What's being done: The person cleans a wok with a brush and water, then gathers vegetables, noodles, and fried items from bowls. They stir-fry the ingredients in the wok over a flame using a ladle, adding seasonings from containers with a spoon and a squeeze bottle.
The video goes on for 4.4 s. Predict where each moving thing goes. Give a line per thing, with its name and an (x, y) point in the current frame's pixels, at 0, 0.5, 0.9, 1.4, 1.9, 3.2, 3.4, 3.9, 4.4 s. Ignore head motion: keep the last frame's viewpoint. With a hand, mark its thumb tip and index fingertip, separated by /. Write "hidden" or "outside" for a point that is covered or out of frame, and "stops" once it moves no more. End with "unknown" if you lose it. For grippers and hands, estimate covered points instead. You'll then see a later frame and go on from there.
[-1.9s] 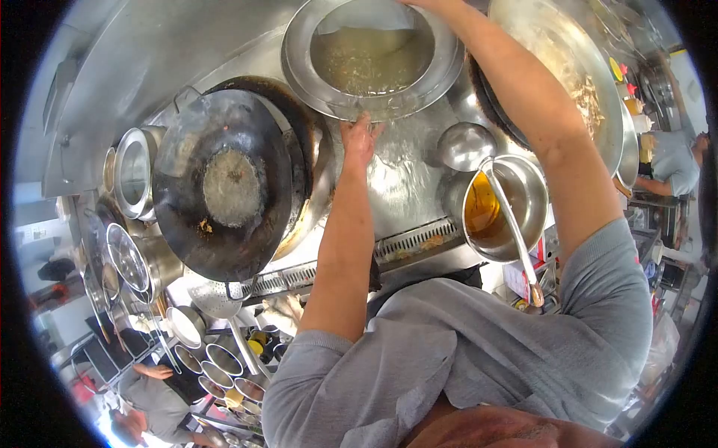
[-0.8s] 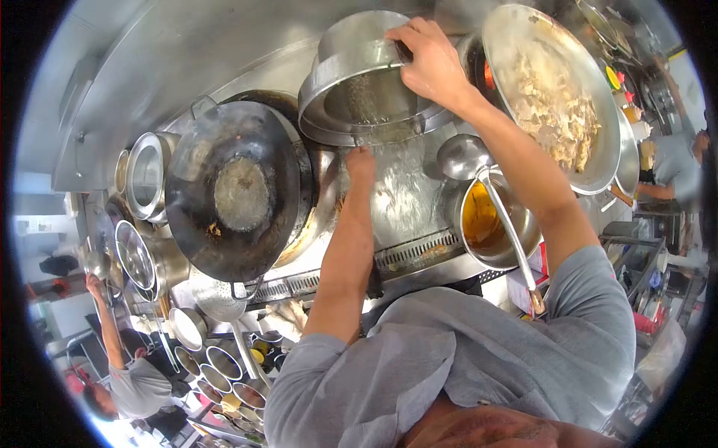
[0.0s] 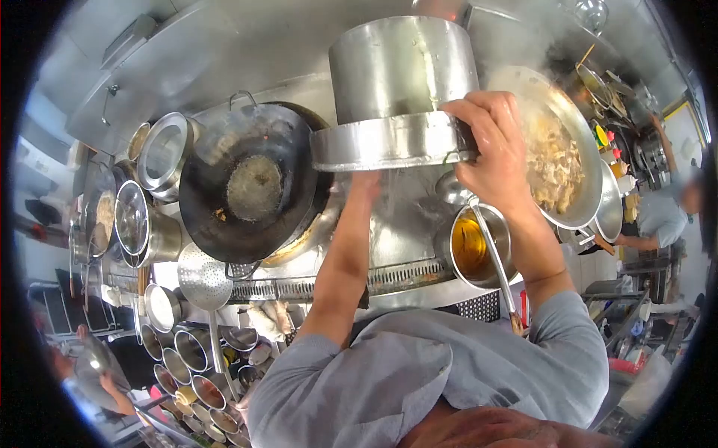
wide-rimmed steel pot: (398, 99) (398, 70) (403, 103) (395, 101) stops
steel faucet: hidden hidden outside (464, 9) (490, 24) hidden hidden outside outside
left hand: (379, 157)/(377, 145) (384, 145)/(384, 143) (380, 157)/(382, 155) (370, 128)/(375, 142) (376, 178)/(381, 188) (385, 208)/(390, 212) (383, 215)/(390, 219) (401, 161)/(403, 161) (398, 170)/(396, 162)
right hand: (464, 138)/(451, 106) (489, 110)/(474, 68) (431, 40)/(419, 32) (428, 15)/(426, 18) (479, 15)/(475, 16) (441, 53)/(431, 56) (429, 67)/(420, 66) (422, 85)/(416, 88) (405, 125)/(406, 130)

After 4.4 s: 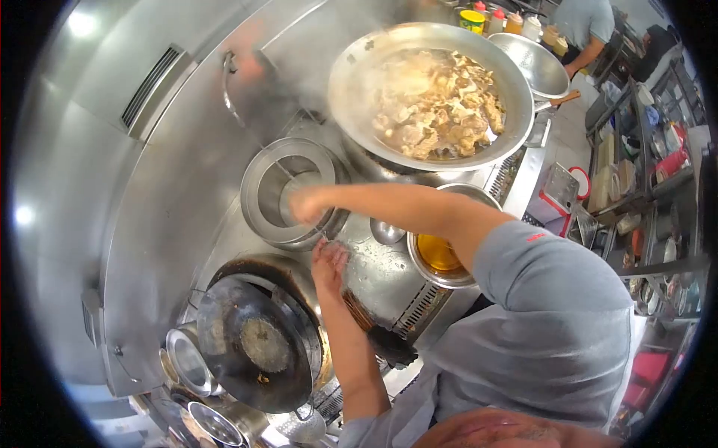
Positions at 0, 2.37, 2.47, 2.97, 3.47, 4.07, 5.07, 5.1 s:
left hand: (333, 249)/(329, 241) (508, 425)/(503, 425) (507, 427)/(504, 424) (486, 446)/(485, 443) outside outside unknown
right hand: (300, 218)/(306, 219) (470, 376)/(456, 376) (454, 394)/(441, 392) outside outside outside (441, 424)/(440, 419) (441, 423)/(441, 419)

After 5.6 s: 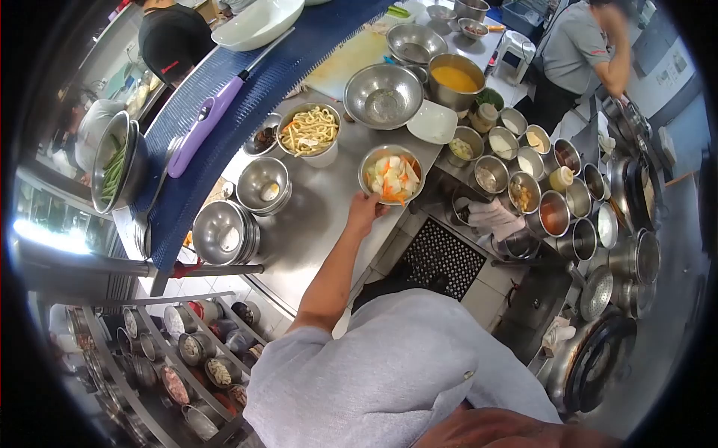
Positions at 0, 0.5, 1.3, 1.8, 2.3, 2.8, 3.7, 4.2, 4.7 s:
left hand: (377, 190)/(377, 191) (312, 145)/(309, 136) (363, 293)/(361, 290) (353, 302)/(357, 299) (363, 307)/(364, 307) (499, 320)/(500, 318) (446, 359)/(450, 355) (416, 375)/(422, 370) (423, 381)/(428, 377)
right hand: (477, 337)/(478, 334) (478, 334)/(477, 333) (468, 323)/(473, 321) (430, 336)/(434, 333) (437, 366)/(438, 363) (565, 273)/(561, 264) (500, 292)/(495, 284) (471, 316)/(466, 305) (472, 330)/(465, 321)

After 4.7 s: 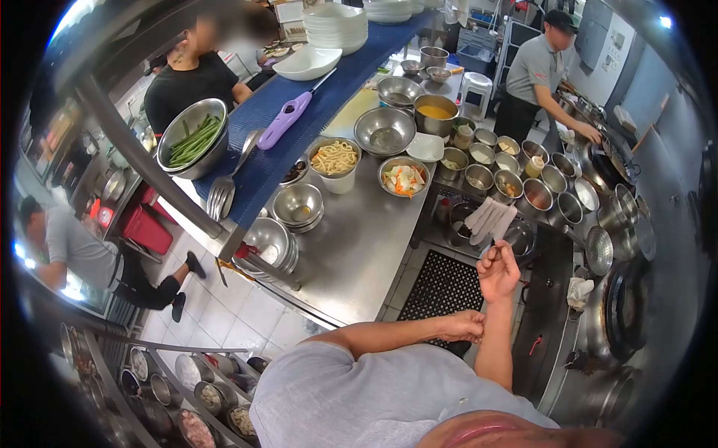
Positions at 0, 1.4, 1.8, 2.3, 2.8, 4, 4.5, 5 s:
left hand: (482, 334)/(485, 330) (478, 334)/(484, 331) (447, 304)/(447, 305) (439, 312)/(433, 313) (426, 317)/(420, 314) (403, 321)/(398, 321) (424, 306)/(420, 307) (435, 323)/(435, 321)
right hand: (508, 249)/(500, 243) (493, 252)/(488, 248) (486, 357)/(483, 360) (462, 399)/(459, 400) (468, 394)/(463, 395) (495, 381)/(491, 376) (474, 388)/(472, 388) (474, 398)/(469, 394)

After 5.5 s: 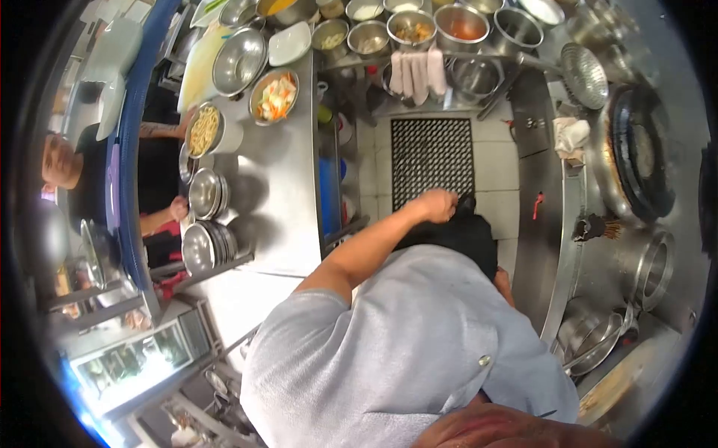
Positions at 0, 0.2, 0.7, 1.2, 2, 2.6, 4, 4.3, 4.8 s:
long steel ladle: (600, 342) (600, 342) (600, 342) (600, 342) (604, 341) (678, 118) (655, 205) (598, 277) (594, 281)
white cloth: (570, 137) (570, 137) (570, 137) (570, 137) (587, 132) (591, 87) (565, 109) (539, 112) (499, 116)
left hand: (450, 210)/(450, 205) (429, 195)/(426, 191) (425, 190)/(421, 188) (543, 168)/(543, 165) (585, 138)/(581, 122) (587, 78)/(591, 98) (569, 117)/(565, 116) (481, 120)/(481, 111) (511, 123)/(503, 117)
right hand: (493, 268)/(491, 264) (503, 257)/(499, 254) (526, 237)/(521, 234) (495, 273)/(489, 273) (560, 361)/(559, 363) (673, 126)/(672, 127) (639, 209)/(644, 214) (566, 285)/(580, 295) (598, 222)/(601, 240)

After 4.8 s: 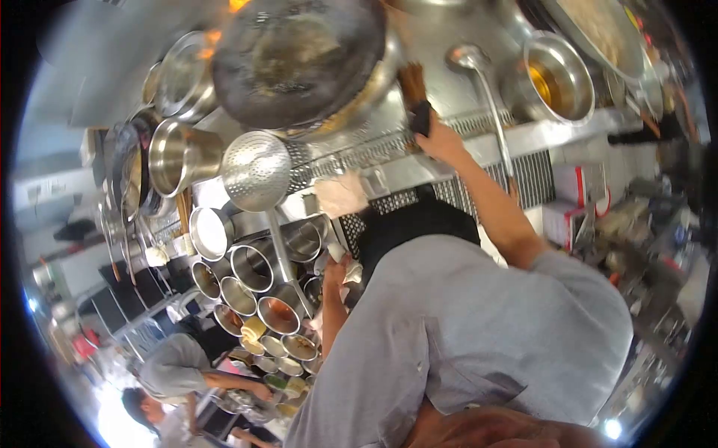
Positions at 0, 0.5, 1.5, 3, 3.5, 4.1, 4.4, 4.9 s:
white cloth: (346, 267) (332, 264) (372, 297) (353, 287) (349, 287) (359, 290) (359, 284) (355, 284)
bamboo wok brush: (417, 103) (450, 31) (308, 85) (301, 69) (265, 73) (272, 51) (310, 63) outside
left hand: (347, 255)/(342, 253) (334, 256)/(331, 252) (368, 290)/(366, 291) (357, 280)/(347, 279) (350, 278)/(341, 278) (357, 281)/(351, 279) (358, 277)/(350, 280) (352, 278)/(348, 284)
right hand: (420, 136)/(437, 111) (474, 86)/(478, 55) (299, 65)/(286, 62) (293, 65)/(287, 57) (276, 83)/(278, 70) (282, 56)/(276, 49) (309, 68)/(300, 55) (332, 10)/(321, 12)

